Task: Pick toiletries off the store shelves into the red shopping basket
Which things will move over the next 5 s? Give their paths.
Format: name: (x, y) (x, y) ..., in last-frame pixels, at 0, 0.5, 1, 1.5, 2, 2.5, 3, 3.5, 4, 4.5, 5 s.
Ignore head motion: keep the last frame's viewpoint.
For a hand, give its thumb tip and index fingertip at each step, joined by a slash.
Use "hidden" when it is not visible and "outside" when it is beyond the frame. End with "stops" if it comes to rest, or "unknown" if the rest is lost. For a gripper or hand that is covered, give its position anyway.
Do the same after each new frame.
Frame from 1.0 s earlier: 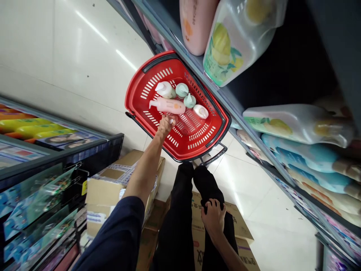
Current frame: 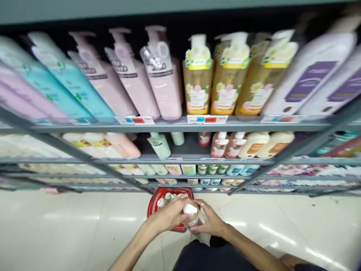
clear pink pump bottle: (192, 215) (204, 187) (199, 177) (202, 185) (202, 173) (201, 149) (204, 148) stops
left hand: (189, 218)/(196, 205) (195, 194)/(202, 162) (197, 177)/(202, 156) (202, 187)/(203, 167) (201, 182)/(201, 164) (204, 156)/(200, 140) (206, 154)/(205, 141) stops
right hand: (191, 231)/(190, 201) (202, 177)/(210, 146) (208, 168)/(210, 142) (208, 177)/(207, 152) (200, 178)/(205, 154) (200, 154)/(203, 138) (206, 149)/(208, 138) (225, 145)/(222, 143) (231, 146)/(229, 140) (216, 142)/(216, 135) (211, 136)/(210, 136)

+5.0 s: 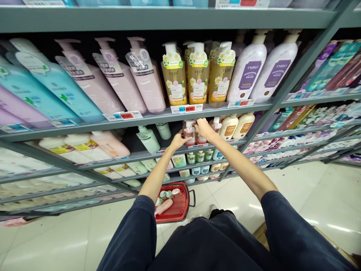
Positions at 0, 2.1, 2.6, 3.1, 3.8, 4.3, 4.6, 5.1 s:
white lemon-print bottle: (175, 192) (175, 192) (175, 192) (175, 192) (175, 192) (174, 196) (172, 200) (167, 211)
left hand: (192, 138)/(189, 131) (188, 147)/(189, 149) (188, 146)/(189, 149) (173, 204)/(172, 209) unknown
right hand: (193, 124)/(193, 125) (202, 147)/(198, 143) (202, 146)/(199, 143) (220, 219)/(220, 218) (215, 229)/(211, 214) (219, 231)/(215, 216) (221, 234)/(219, 220) (169, 235)/(174, 211)

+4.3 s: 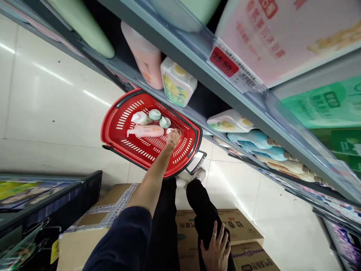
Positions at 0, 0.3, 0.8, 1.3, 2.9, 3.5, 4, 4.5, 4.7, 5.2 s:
white lemon-print bottle: (173, 133) (167, 144) (143, 192) hidden hidden hidden (213, 173) (200, 149) (197, 161) (189, 160)
right hand: (206, 238)/(217, 223) (206, 242)/(216, 226) outside/(161, 215) unknown

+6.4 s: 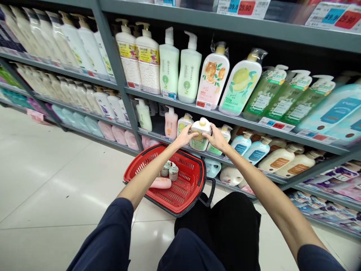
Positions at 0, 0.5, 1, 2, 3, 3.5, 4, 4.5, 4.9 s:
left hand: (198, 133)/(196, 125) (198, 132)/(198, 125) (201, 132)/(196, 126) (200, 133)/(201, 124) (182, 135)/(186, 130) (173, 144)/(174, 144) (181, 143)/(179, 141) stops

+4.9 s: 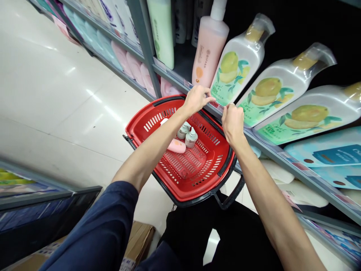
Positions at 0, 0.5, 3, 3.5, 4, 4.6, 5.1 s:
mint green pump bottle: (191, 138) (191, 138) (192, 144) (226, 140) hidden hidden hidden
left hand: (215, 100)/(210, 101) (217, 99)/(211, 100) (198, 146)/(199, 146) unknown
right hand: (226, 108)/(225, 110) (225, 107)/(223, 113) (206, 174)/(210, 163) unknown

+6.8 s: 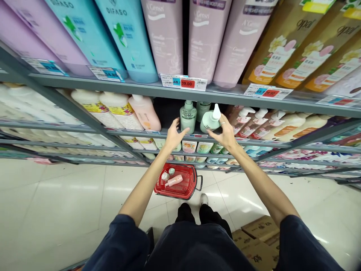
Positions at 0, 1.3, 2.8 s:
left hand: (189, 129)/(181, 118) (188, 133)/(184, 124) (182, 131)/(180, 127)
right hand: (208, 131)/(212, 113) (203, 122)/(207, 107) (207, 133)/(211, 127)

